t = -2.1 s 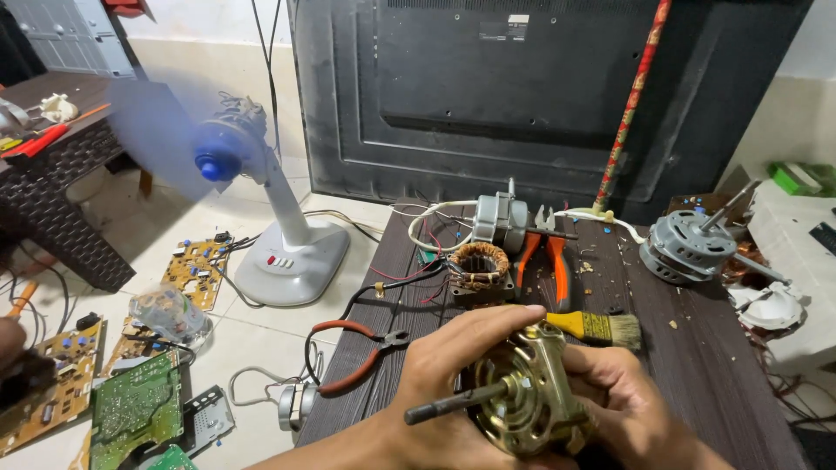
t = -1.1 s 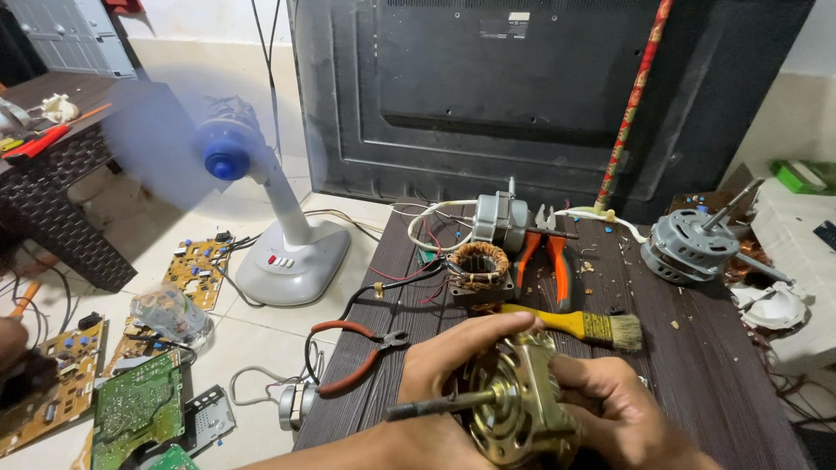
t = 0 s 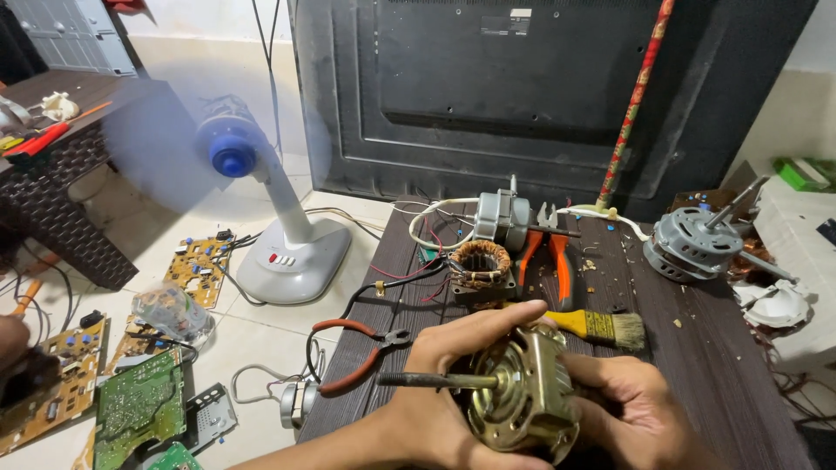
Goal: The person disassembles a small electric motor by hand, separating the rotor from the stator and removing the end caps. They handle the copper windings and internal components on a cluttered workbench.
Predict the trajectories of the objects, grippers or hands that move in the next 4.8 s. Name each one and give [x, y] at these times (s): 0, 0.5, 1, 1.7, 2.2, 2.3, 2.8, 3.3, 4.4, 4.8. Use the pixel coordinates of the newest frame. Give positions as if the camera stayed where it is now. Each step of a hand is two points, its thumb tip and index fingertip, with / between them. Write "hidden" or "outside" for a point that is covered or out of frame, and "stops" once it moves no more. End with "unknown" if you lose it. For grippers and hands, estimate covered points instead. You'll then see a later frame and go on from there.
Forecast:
brass motor housing with rotor and shaft: [520, 389] [510, 367] [511, 375] [509, 354] [512, 340] [502, 332] [507, 329] [510, 333] [521, 351] [514, 345]
left hand: [541, 466]/[543, 301] [547, 436]/[518, 293] [524, 448]/[535, 307] [541, 412]/[520, 291] [511, 348]/[503, 283] [498, 341]/[491, 289] [499, 329]/[519, 297] [513, 343]/[524, 298] [541, 377]/[541, 302] [520, 374]/[529, 294]
right hand: [563, 403]/[520, 387] [537, 412]/[536, 335] [542, 390]/[517, 398] [529, 396]/[528, 325] [539, 383]/[544, 325] [522, 377]/[537, 316] [544, 372]/[559, 335] [552, 352]/[549, 345] [554, 347]/[564, 403] [554, 384]/[553, 345]

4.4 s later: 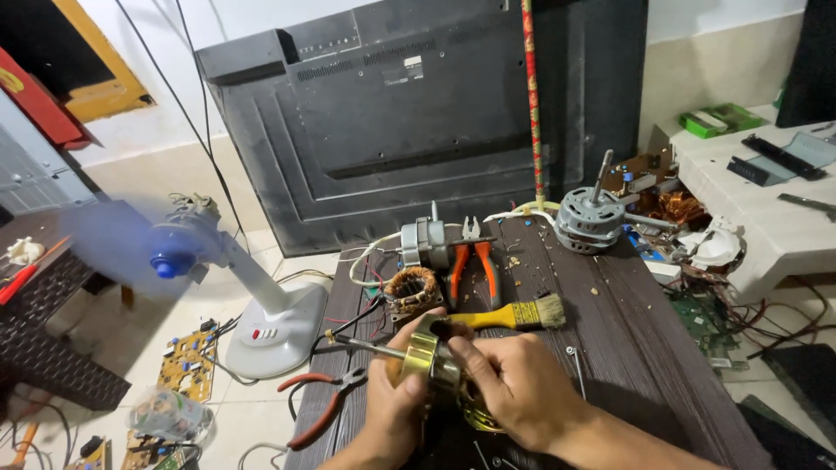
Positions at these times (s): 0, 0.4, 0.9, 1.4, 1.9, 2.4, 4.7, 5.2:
brass motor housing with rotor and shaft: [428, 360] [409, 357] [413, 361] [412, 362] [411, 361] [412, 363] [411, 316] [418, 330]
left hand: [427, 379]/[446, 313] [401, 381]/[430, 309] [402, 389]/[424, 308] [391, 392]/[423, 309] [401, 378]/[433, 315] [408, 392]/[433, 312] [375, 303]/[419, 289] [390, 314]/[433, 305]
right hand: [455, 349]/[485, 395] [448, 381]/[434, 349] [454, 368]/[449, 346] [468, 322]/[470, 401] [436, 404]/[438, 352] [439, 401]/[432, 338] unknown

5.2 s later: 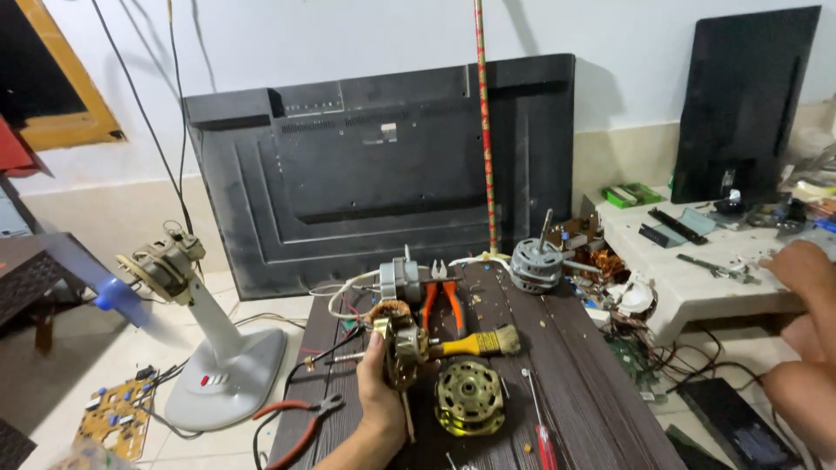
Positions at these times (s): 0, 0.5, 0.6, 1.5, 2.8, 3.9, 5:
brass motor housing with rotor and shaft: [400, 350] [399, 347] [401, 344] [399, 348] [399, 342] [398, 337] [419, 346]
brass motor end cap: [469, 397] [469, 397] [469, 397] [469, 397] [463, 392] [470, 378] [465, 343]
left hand: [376, 334]/[412, 329] [375, 334]/[408, 324] [376, 334]/[408, 323] [374, 332]/[418, 335] [369, 328]/[410, 323] [365, 328]/[411, 328] [411, 352]/[421, 306]

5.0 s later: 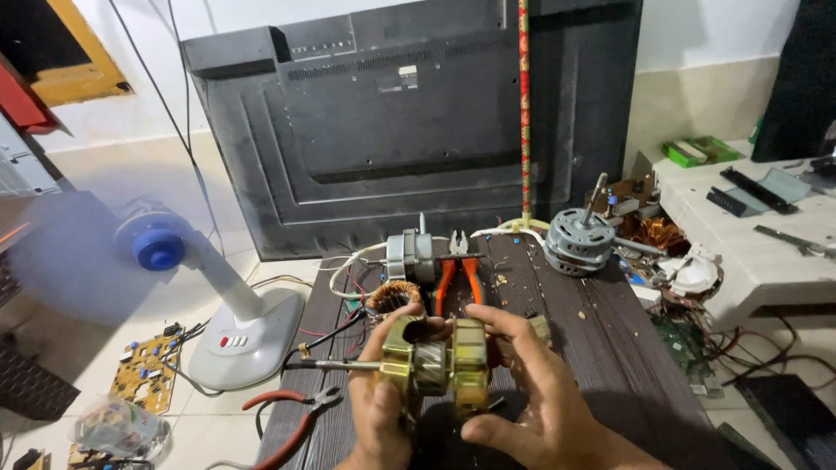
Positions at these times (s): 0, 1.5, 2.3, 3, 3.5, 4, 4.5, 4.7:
brass motor housing with rotor and shaft: [410, 366] [418, 382] [429, 381] [426, 385] [417, 360] [405, 356] [408, 363] [410, 366]
brass motor end cap: [470, 368] [471, 391] [479, 387] [473, 392] [464, 376] [491, 354] [457, 377] [459, 385]
left hand: [392, 384]/[420, 306] [410, 421]/[430, 324] [423, 420]/[439, 324] [420, 425]/[439, 329] [397, 371]/[430, 314] [366, 347]/[415, 304] [374, 338]/[455, 316] [379, 336]/[444, 311]
right hand: [467, 428]/[473, 308] outside/[475, 336] [459, 453]/[473, 328] [454, 434]/[475, 334] [449, 433]/[477, 326] [488, 407]/[496, 320] [486, 384]/[440, 393] [501, 389]/[452, 360]

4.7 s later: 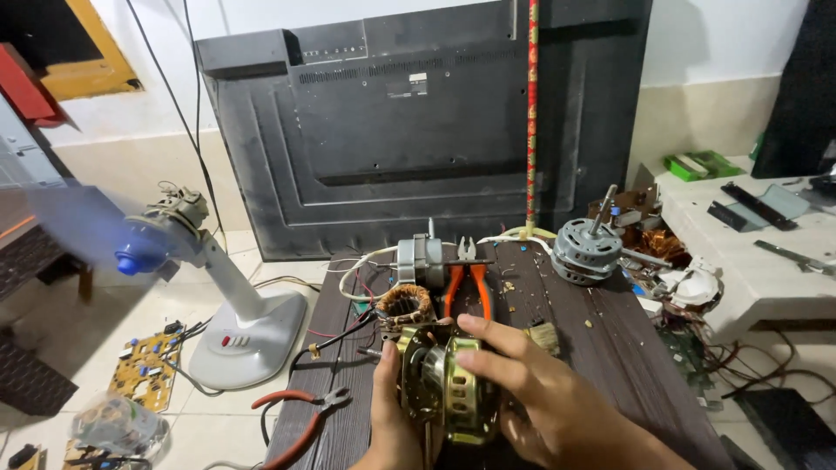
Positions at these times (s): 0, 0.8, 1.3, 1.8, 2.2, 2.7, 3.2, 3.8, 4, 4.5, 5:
brass motor end cap: [469, 390] [462, 389] [462, 389] [459, 391] [458, 373] [469, 367] [486, 377] [482, 371] [480, 369] [479, 365] [474, 364]
left hand: [388, 340]/[451, 317] [389, 336]/[459, 328] [389, 334]/[464, 328] [386, 335]/[462, 333] [377, 351]/[458, 329] [400, 365]/[414, 313] [412, 386]/[421, 316] [429, 394]/[424, 318] [428, 394]/[421, 318] [435, 395]/[419, 314] [424, 391]/[417, 313]
right hand: [510, 396]/[463, 365] [504, 388]/[457, 364] [506, 405]/[459, 351] [503, 384]/[452, 360] [467, 435]/[463, 355] [466, 435]/[468, 362] [462, 444]/[482, 321] [468, 429]/[479, 317] [466, 427]/[475, 316] [464, 421]/[472, 315] [462, 419]/[470, 315]

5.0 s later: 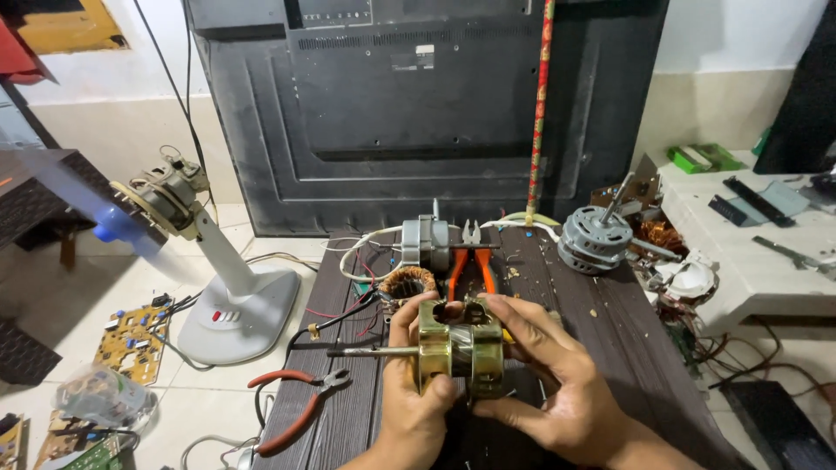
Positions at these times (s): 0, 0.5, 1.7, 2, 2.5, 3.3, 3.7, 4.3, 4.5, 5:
brass motor housing with rotor and shaft: [443, 350] [387, 314] [346, 309] [340, 317] [350, 331] [371, 328] [371, 322] [387, 313] [386, 315] [382, 319]
brass motor end cap: [487, 351] [505, 383] [481, 425] stops
stator with copper windings: [406, 287] [406, 287] [401, 273] [400, 270] [449, 278] [473, 300] [454, 304] [453, 289] [436, 311] [435, 323]
left hand: [450, 379]/[436, 297] [364, 311]/[377, 263] [313, 315]/[333, 260] [296, 327]/[340, 265] [320, 349]/[345, 277] [341, 339]/[369, 279] [329, 319]/[378, 278] [362, 312]/[372, 278] [363, 312]/[373, 284] [355, 319]/[390, 287]
right hand: [478, 406]/[493, 302] [514, 424]/[491, 331] [414, 336]/[411, 280] [406, 312]/[393, 266] [430, 280]/[443, 280] [468, 296]/[474, 296] [480, 279]/[442, 288] [436, 320]/[474, 254] [419, 343]/[457, 261] [418, 375]/[424, 291]

